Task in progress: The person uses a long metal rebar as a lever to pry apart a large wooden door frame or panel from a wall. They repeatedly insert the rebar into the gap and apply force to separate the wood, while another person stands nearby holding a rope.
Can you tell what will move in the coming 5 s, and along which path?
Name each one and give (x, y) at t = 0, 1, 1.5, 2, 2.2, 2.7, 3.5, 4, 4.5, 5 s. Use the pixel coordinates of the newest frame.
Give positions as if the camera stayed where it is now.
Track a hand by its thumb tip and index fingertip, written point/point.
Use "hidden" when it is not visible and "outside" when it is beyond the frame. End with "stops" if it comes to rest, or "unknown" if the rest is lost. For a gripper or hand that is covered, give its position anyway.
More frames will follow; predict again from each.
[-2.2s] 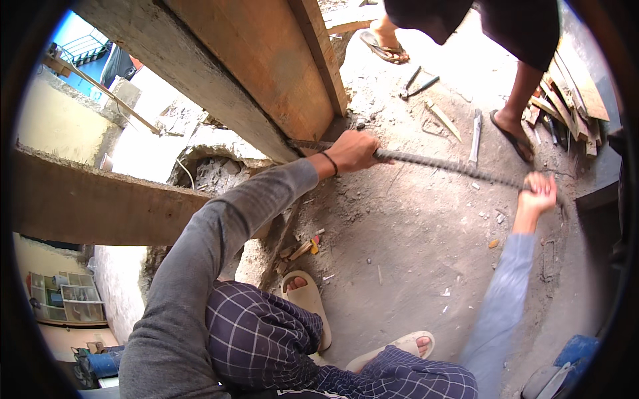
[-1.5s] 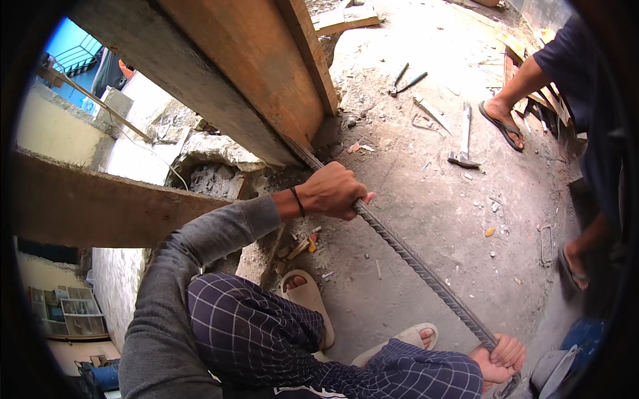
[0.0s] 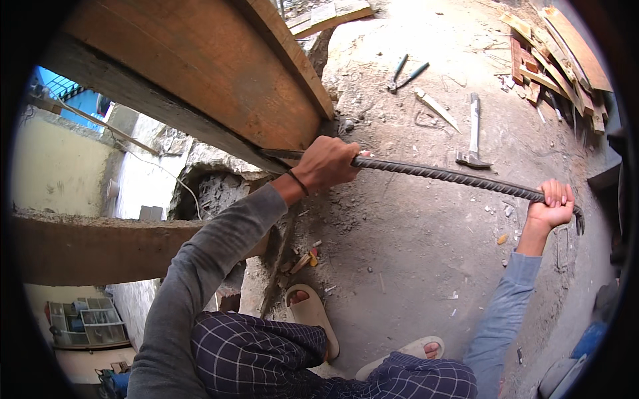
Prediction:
ribbed steel rebar crowbar: (429, 173) (428, 217) (397, 230) (415, 137) (411, 144) (409, 213) (402, 114) (406, 192) (410, 225) (413, 140)
left hand: (364, 160)/(345, 159) (374, 181)/(358, 185) (353, 190)/(339, 190) (360, 142)/(346, 142) (357, 147)/(346, 146) (356, 177)/(343, 178) (353, 120)/(342, 122) (359, 165)/(348, 165) (357, 178)/(339, 182) (360, 142)/(348, 140)
right hand: (568, 183)/(564, 203) (572, 266)/(562, 284) (558, 309)/(544, 324) (543, 133)/(543, 149) (538, 143)/(538, 159) (561, 277)/(551, 294) (526, 100)/(529, 112) (554, 238)/(548, 255) (565, 286)/(554, 305) (545, 139)/(545, 155)

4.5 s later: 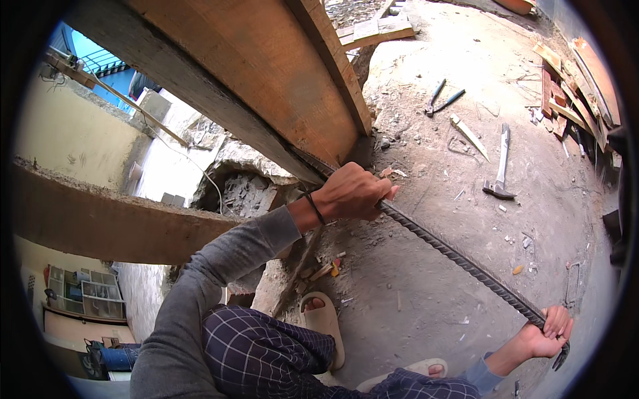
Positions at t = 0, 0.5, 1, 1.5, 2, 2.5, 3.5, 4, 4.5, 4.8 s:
ribbed steel rebar crowbar: (437, 244) (446, 164) (435, 241) (453, 154) (455, 152) (449, 215) (434, 248) (451, 166) (431, 257) (433, 253)
left hand: (393, 195)/(375, 197) (397, 161)/(387, 157) (393, 197)/(377, 200) (398, 159)/(386, 152) (402, 159)/(384, 154) (400, 192)/(382, 191) (382, 195)/(360, 196) (389, 196)/(394, 160) (389, 222)/(376, 217) (398, 214)/(375, 217)
right hand: (571, 317)/(559, 335) (567, 173)/(566, 190) (569, 307)/(557, 323) (592, 146)/(592, 165) (579, 140)/(580, 153) (588, 259)/(581, 277) (574, 306)/(558, 326) (572, 152)/(573, 168) (539, 316)/(528, 330) (553, 333)/(538, 351)

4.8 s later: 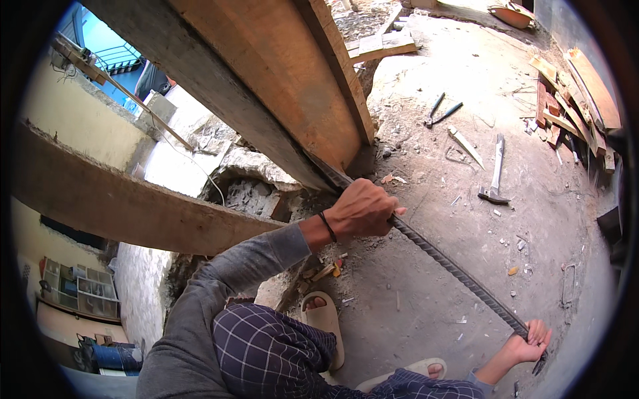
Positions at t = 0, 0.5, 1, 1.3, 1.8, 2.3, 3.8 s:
ribbed steel rebar crowbar: (431, 250) (415, 237) (444, 137) (436, 184) (421, 211) (436, 170) (444, 183)
left hand: (399, 212)/(377, 215) (377, 184)/(355, 187) (389, 137)/(376, 135) (387, 162)/(375, 159) (371, 173)/(365, 166) (382, 150)/(373, 149) (373, 128)/(353, 137)
right hand: (550, 329)/(537, 346) (563, 345)/(547, 358) (567, 145)/(568, 160) (566, 221)/(561, 238) (564, 279)/(554, 296) (563, 207)/(560, 222) unknown

